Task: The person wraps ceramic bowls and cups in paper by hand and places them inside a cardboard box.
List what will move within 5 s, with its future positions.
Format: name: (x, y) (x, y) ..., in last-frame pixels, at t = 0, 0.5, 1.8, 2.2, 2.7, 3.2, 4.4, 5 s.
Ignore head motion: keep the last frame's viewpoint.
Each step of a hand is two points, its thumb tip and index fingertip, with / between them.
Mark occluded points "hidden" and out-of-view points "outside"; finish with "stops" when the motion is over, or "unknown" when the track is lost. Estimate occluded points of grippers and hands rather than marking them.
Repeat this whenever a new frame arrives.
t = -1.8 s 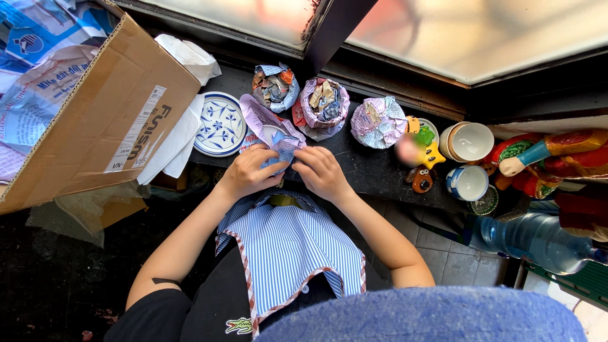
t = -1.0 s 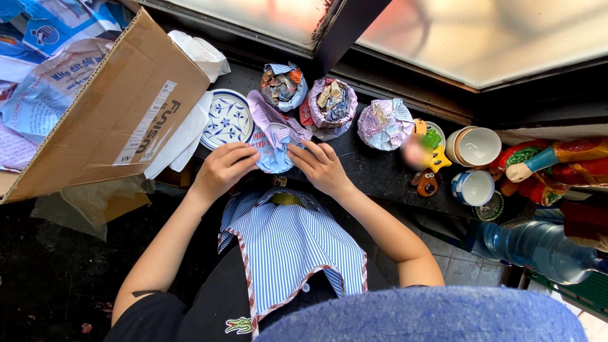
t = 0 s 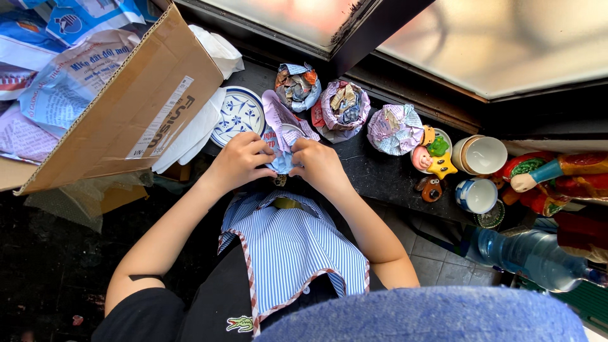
small dish wrapped in blue and lilac paper: (286, 143) (284, 142) (274, 145) stops
left hand: (273, 177)/(272, 160) (273, 176)/(269, 164) (254, 178)/(263, 171) (248, 165)/(254, 160) (266, 172)/(264, 165) (254, 174)/(266, 167) (257, 175)/(267, 170) (255, 161)/(257, 147)
right hand: (292, 177)/(295, 165) (287, 176)/(288, 168) (285, 173)/(286, 171) (290, 170)/(292, 170) (271, 171)/(284, 166) (271, 174)/(282, 168) (305, 156)/(306, 147) (297, 153)/(298, 152)

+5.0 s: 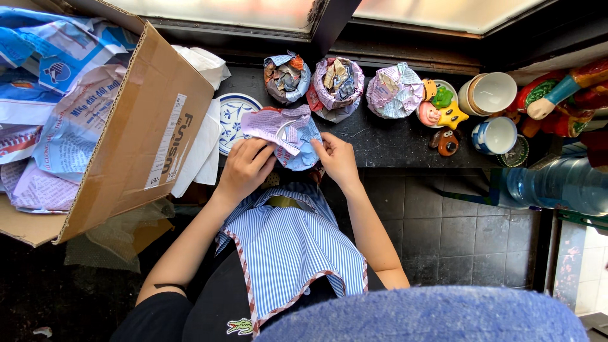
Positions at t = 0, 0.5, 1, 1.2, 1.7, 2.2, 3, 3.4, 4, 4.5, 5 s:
left hand: (274, 158)/(274, 143) (287, 170)/(289, 157) (290, 165)/(290, 150) (274, 173)/(269, 168) (269, 164)/(283, 155) (278, 164)/(287, 154) (293, 146)/(295, 135) (268, 169)/(266, 161) (285, 167)/(286, 158) (290, 170)/(286, 164) (286, 167)/(289, 163)
right hand: (312, 141)/(313, 141) (311, 135)/(322, 126) (290, 159)/(286, 133) (282, 185)/(286, 140) (295, 169)/(287, 146) (301, 167)/(294, 151) (282, 160)/(292, 145) (287, 167)/(298, 157) (300, 158)/(302, 147) (294, 171)/(301, 148) (295, 171)/(305, 149)

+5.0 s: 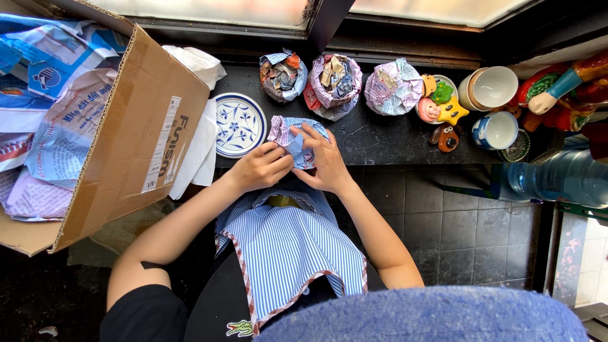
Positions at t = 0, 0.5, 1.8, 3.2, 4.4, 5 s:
left hand: (285, 164)/(288, 160) (284, 166)/(289, 157) (287, 161)/(297, 147) (290, 163)/(306, 146) (270, 160)/(274, 138) (290, 163)/(293, 157)
right hand: (294, 169)/(304, 146) (295, 168)/(300, 159) (299, 163)/(308, 145) (321, 161)/(322, 153) (306, 171)/(299, 140) (290, 165)/(297, 143)

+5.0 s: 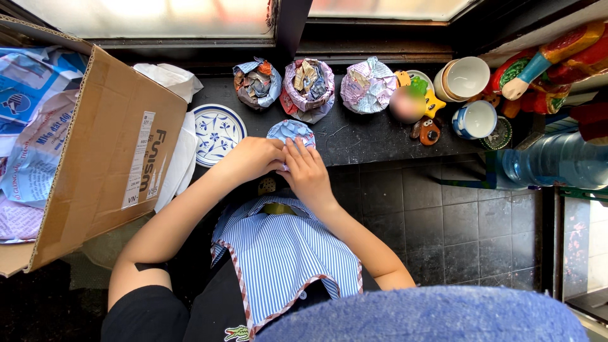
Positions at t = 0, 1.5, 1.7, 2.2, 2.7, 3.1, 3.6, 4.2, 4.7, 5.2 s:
left hand: (280, 168)/(282, 161) (286, 167)/(278, 159) (275, 166)/(284, 157) (280, 168)/(287, 154) (275, 160)/(280, 155) (272, 163)/(276, 155) (271, 165)/(272, 162) (279, 161)/(291, 141) (295, 172)/(293, 143) (292, 165)/(290, 152)
right hand: (281, 170)/(285, 147) (294, 161)/(289, 143) (294, 160)/(293, 147) (291, 172)/(299, 161) (290, 168)/(299, 160) (290, 169)/(299, 162) (290, 169)/(298, 161) (298, 171)/(308, 154) (298, 169)/(295, 163) (297, 169)/(299, 162)

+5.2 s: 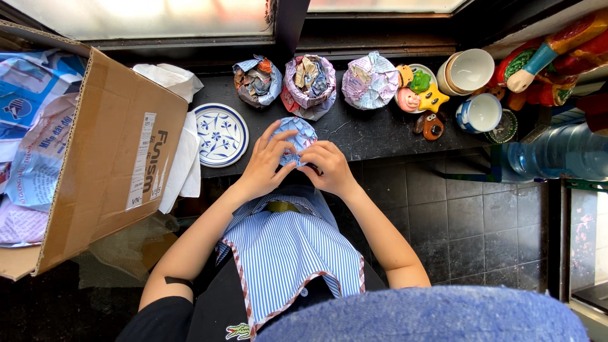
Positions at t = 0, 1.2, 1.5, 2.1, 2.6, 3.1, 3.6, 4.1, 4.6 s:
small dish wrapped in blue and lilac paper: (293, 142) (294, 160) (294, 161) (291, 165) (283, 144) (381, 78) (387, 78) (382, 76) (374, 77)
left hand: (294, 165)/(292, 152) (273, 153)/(289, 153) (283, 162)/(292, 156) (290, 162)/(294, 161) (284, 168)/(283, 146) (295, 165)/(301, 146) (268, 159)/(268, 139) (262, 161)/(261, 142) (267, 159)/(267, 141)
right hand: (300, 169)/(302, 162) (302, 170)/(302, 150) (306, 159)/(303, 157) (300, 157)/(299, 159) (323, 153)/(304, 143) (388, 89)/(392, 84) (367, 75)/(388, 43) (358, 76)/(378, 48) (340, 84)/(357, 52)

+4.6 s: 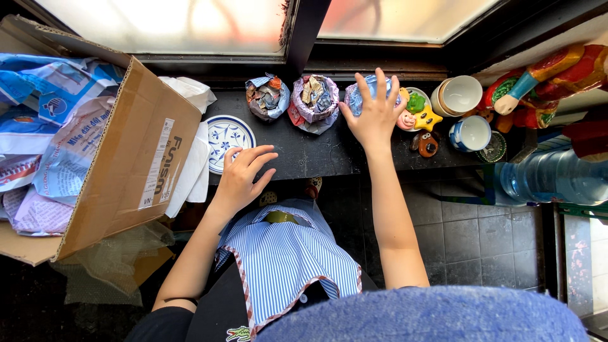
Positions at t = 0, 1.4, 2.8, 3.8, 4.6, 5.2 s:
small dish wrapped in blue and lilac paper: (372, 99) (372, 101) (391, 98) stops
tan cup with white interior: (462, 94) (462, 94) (462, 94) (504, 92) (407, 149) (326, 143)
blue and white cup: (471, 134) (471, 134) (471, 134) (543, 122) (530, 119) (513, 122)
left hand: (273, 172)/(274, 155) (260, 167)/(230, 121) (410, 167)/(417, 153) (476, 113)/(495, 72) (396, 170)/(386, 131) (330, 159)/(306, 124)
right hand: (341, 105)/(358, 77) (344, 115)/(371, 78) (456, 150)/(459, 139) (473, 142)/(508, 112) (475, 139)/(492, 127) (459, 134)/(479, 118)

